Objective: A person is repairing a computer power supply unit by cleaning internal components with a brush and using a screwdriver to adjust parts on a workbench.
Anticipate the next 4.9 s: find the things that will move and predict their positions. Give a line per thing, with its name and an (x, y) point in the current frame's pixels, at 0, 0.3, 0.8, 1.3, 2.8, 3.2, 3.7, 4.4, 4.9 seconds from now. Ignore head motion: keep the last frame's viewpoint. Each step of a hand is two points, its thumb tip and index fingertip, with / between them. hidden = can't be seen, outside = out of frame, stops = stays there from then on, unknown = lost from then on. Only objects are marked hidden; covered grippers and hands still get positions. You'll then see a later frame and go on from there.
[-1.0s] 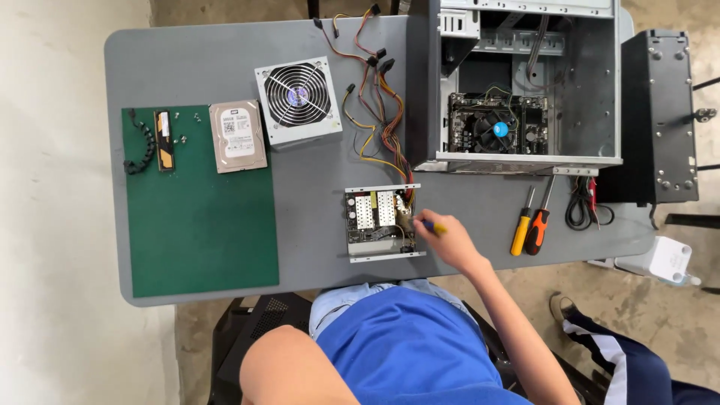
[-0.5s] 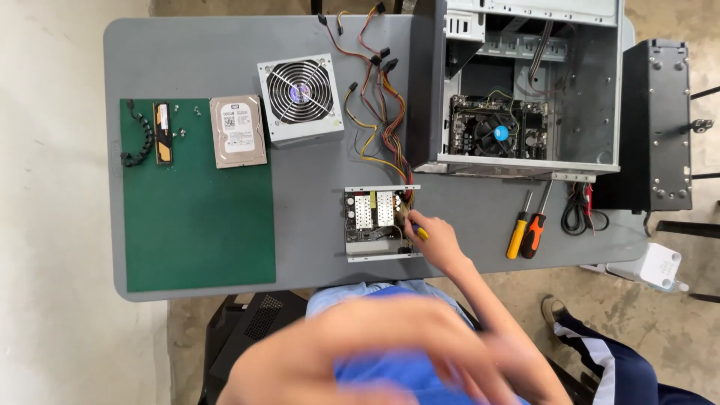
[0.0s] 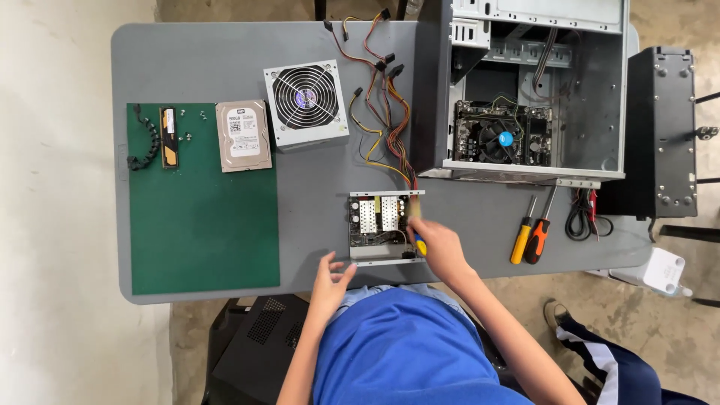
paintbrush with blue and yellow handle: (417, 228) (395, 239) (394, 218) (382, 236) (417, 224) (425, 207) (436, 224) (428, 221) (424, 228)
left hand: (359, 263)/(335, 254) (372, 267)/(354, 259) stops
right hand: (412, 236)/(413, 236) (394, 244)/(388, 241) (389, 212)/(391, 219) (375, 240)/(376, 242) (411, 226)/(411, 224) (420, 202)/(421, 205) (431, 219)/(431, 224) (422, 220)/(421, 223) (423, 225)/(424, 234)

